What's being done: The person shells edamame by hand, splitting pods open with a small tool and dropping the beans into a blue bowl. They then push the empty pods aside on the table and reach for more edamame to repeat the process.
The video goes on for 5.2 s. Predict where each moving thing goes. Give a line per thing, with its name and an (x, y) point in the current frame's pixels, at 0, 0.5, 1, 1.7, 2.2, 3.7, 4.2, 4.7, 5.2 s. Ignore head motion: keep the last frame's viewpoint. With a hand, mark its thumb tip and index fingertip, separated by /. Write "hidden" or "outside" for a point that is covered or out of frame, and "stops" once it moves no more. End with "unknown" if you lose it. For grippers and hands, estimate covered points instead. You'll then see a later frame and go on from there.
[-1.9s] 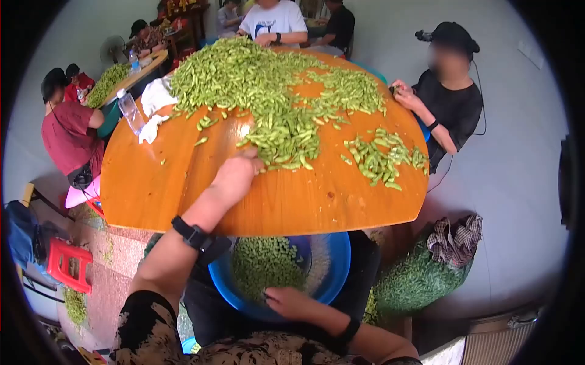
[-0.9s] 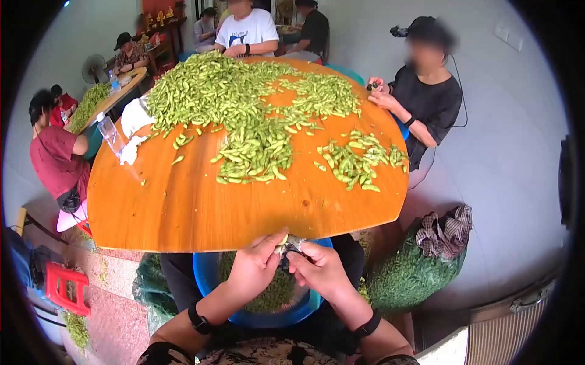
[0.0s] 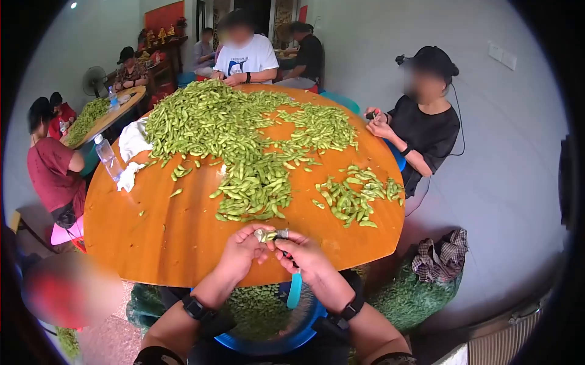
small shelling tool with teal handle: (291, 261) (291, 251) (297, 251) (310, 252) (295, 257) (294, 258) (300, 252) (290, 250) (290, 248)
green edamame pod: (270, 236) (270, 237) (276, 237) (291, 223) (280, 234) (274, 229) (264, 224) (272, 233) (273, 233)
left hand: (263, 236)/(271, 229) (266, 238)/(270, 235) (269, 252)/(274, 243) (282, 233)/(290, 221) (276, 241)/(280, 229) (267, 233)/(272, 225) (266, 229)/(271, 218) (269, 241)/(274, 220) (266, 240)/(273, 222)
right hand: (277, 241)/(274, 245) (277, 244)/(272, 244) (284, 244)/(280, 237) (299, 233)/(292, 231) (286, 243)/(279, 243) (282, 239)/(276, 239) (290, 247)/(284, 241) (277, 243)/(272, 241) (277, 241)/(272, 239)

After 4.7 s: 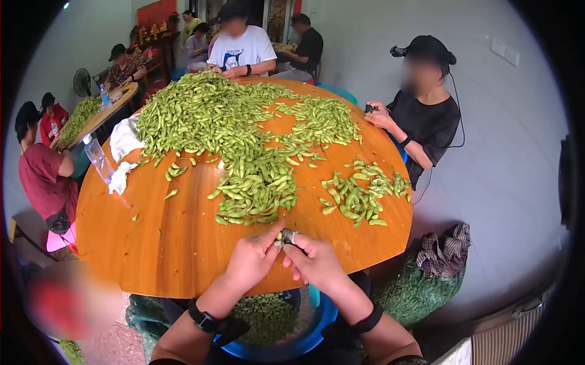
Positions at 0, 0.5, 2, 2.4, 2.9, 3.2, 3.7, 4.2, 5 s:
small shelling tool with teal handle: (301, 255) (300, 254) (294, 250) (308, 255) (321, 249) (297, 249) (298, 250) stops
green edamame pod: (279, 237) (280, 236) (341, 230) stops
green edamame pod: hidden hidden hidden hidden hidden hidden (249, 222) (274, 224) (284, 227)
left hand: (277, 246)/(282, 222) (273, 245)/(280, 225) (249, 246)/(249, 240) (278, 255)/(280, 246) (230, 227)/(233, 222) (236, 230)/(238, 224) (245, 230)/(243, 223) (270, 237)/(276, 221) (277, 237)/(288, 218)
right hand: (287, 249)/(280, 246) (286, 246)/(280, 243) (287, 251)/(283, 246) (298, 255)/(296, 247) (313, 248)/(307, 246) (289, 249)/(282, 240) (285, 246)/(279, 239) (287, 233)/(280, 236) unknown

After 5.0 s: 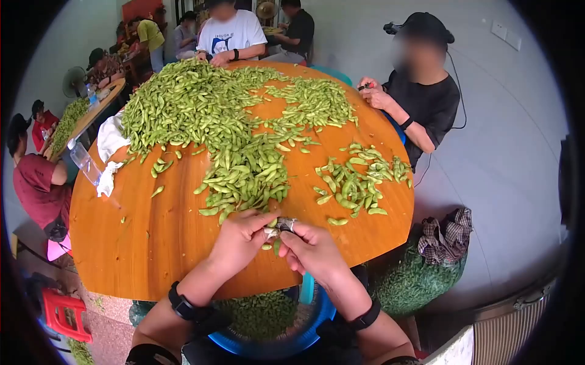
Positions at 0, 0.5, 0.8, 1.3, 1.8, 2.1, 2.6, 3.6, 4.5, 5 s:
small shelling tool with teal handle: (291, 252) (292, 252) (295, 254) (296, 246) (292, 249) (299, 251) (337, 235) (304, 257) (291, 252) (294, 253)
green edamame pod: hidden hidden hidden hidden hidden hidden (259, 204) (278, 227) (265, 220) (269, 225)
left hand: (266, 233)/(277, 213) (267, 232)/(274, 220) (266, 229)/(276, 218) (267, 223)/(274, 214) (259, 220)/(266, 217) (263, 225)/(272, 218) (260, 217)/(259, 210) (270, 234)/(284, 218) (257, 228)/(272, 206) (263, 234)/(278, 207)

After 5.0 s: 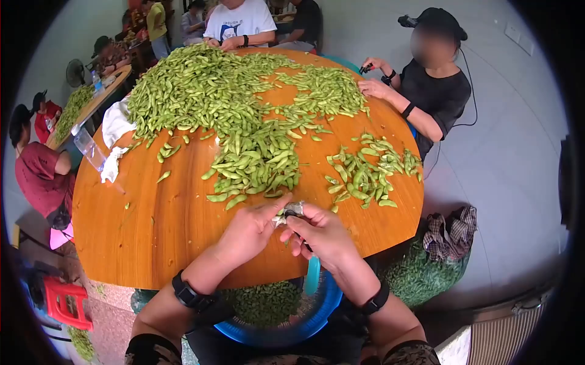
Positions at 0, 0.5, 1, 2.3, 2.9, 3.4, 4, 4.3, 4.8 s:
small shelling tool with teal handle: (305, 243) (301, 239) (295, 234) (333, 233) (310, 245) (313, 249) (331, 225) (284, 224) (302, 231)
green edamame pod: (281, 213) (279, 208) (274, 203) (307, 197) (290, 209) (295, 212) hidden hidden hidden
green edamame pod: hidden hidden hidden hidden hidden (231, 202) (235, 196) (248, 209) (272, 205)
left hand: (274, 223)/(290, 194) (272, 213)/(287, 196) (268, 208)/(278, 193) (269, 210)/(275, 207) (282, 222)/(280, 211) (285, 223)/(284, 223) (231, 209)/(234, 198) (234, 221)/(243, 206) (264, 216)/(275, 194)
right hand: (291, 218)/(284, 220) (286, 215)/(281, 217) (275, 215)/(269, 212) (322, 204)/(318, 200) (302, 217)/(297, 212) (303, 224)/(295, 219) (324, 220)/(320, 217) (263, 216)/(266, 217) (281, 218)/(278, 225)

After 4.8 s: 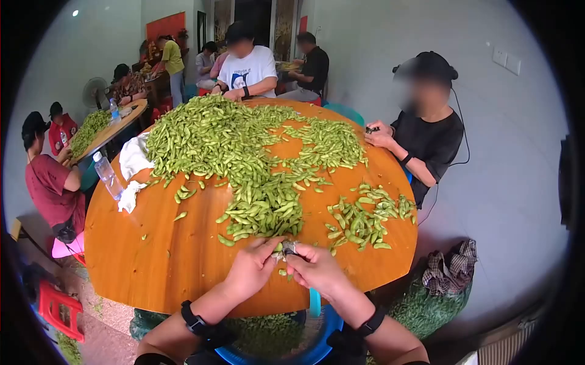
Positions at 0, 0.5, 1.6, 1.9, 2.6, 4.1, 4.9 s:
small shelling tool with teal handle: (303, 269) (301, 269) (298, 273) (330, 272) (312, 278) (308, 294) (338, 261)
green edamame pod: (279, 247) (275, 242) (276, 250) (312, 247) hidden hidden hidden
green edamame pod: hidden hidden hidden hidden (295, 269) (288, 279) hidden
left hand: (271, 256)/(282, 238) (265, 250)/(281, 236) (273, 257)/(283, 242) (261, 265)/(274, 251) (293, 276)/(296, 267) (285, 287)/(292, 272) (258, 293)/(268, 286)
right hand: (286, 258)/(283, 264) (288, 249)/(282, 249) (282, 258)/(277, 259) (322, 253)/(317, 248) (306, 282)/(308, 279) (298, 288)/(292, 286) (330, 263)/(328, 256)

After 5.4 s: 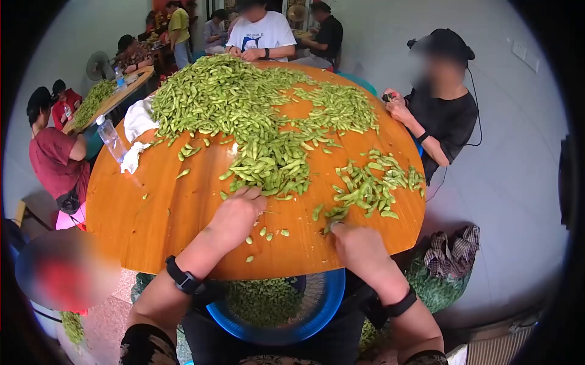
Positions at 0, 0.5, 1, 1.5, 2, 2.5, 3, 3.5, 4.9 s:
small shelling tool with teal handle: (337, 230) (355, 229) (323, 250) (317, 259) (316, 260) (311, 257) (310, 260) (308, 249) (312, 265)
green edamame pod: hidden (288, 189) (303, 224) (296, 240) (294, 239) (292, 239) (287, 239) hidden hidden
left hand: (252, 215)/(258, 209) (288, 201)/(290, 194) (292, 232)/(307, 215) (292, 247)/(296, 234) (291, 247)/(295, 236) (287, 245)/(291, 238) (288, 245)/(291, 237) (290, 246)/(291, 233) (281, 250)/(290, 233)
right hand: (341, 237)/(340, 234) (355, 234)/(354, 229) (312, 235)/(307, 239) (304, 251)/(301, 258) (305, 252)/(300, 252) (301, 247)/(296, 244) (296, 249)/(291, 247) (301, 250)/(297, 245) (300, 254)/(292, 252)

